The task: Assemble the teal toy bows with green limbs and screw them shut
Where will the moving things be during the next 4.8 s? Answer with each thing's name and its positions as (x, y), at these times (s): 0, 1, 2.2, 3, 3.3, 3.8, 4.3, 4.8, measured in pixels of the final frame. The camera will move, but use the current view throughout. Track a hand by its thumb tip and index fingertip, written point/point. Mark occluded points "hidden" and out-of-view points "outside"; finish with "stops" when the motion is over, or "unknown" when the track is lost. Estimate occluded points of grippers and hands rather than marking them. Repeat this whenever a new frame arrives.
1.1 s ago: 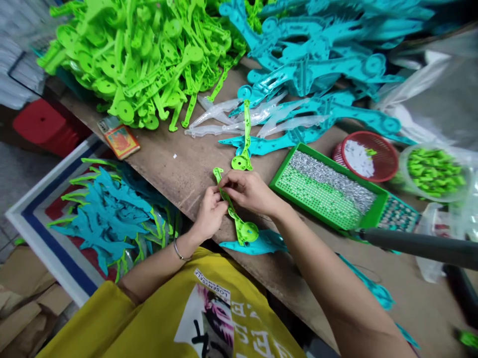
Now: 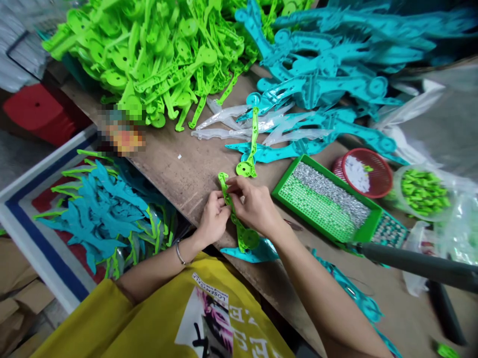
green plastic bow limb: (235, 216) (227, 199) (236, 210) stops
teal toy bow body with wires: (310, 261) (310, 261) (310, 261) (310, 261) (310, 261) (310, 261) (327, 277) (325, 277)
left hand: (233, 206)/(228, 195) (232, 207)/(230, 198) (247, 219)/(233, 197) (247, 222)/(233, 194) (247, 222)/(233, 192) (238, 217)/(229, 187) (239, 248)/(255, 227) (243, 259)/(250, 235)
right hand: (235, 195)/(226, 186) (227, 210)/(218, 205) (245, 234)/(240, 234) (256, 242)/(250, 239) (256, 237)/(251, 239) (254, 234)/(251, 237) (254, 238)/(248, 236) (258, 248)/(252, 249)

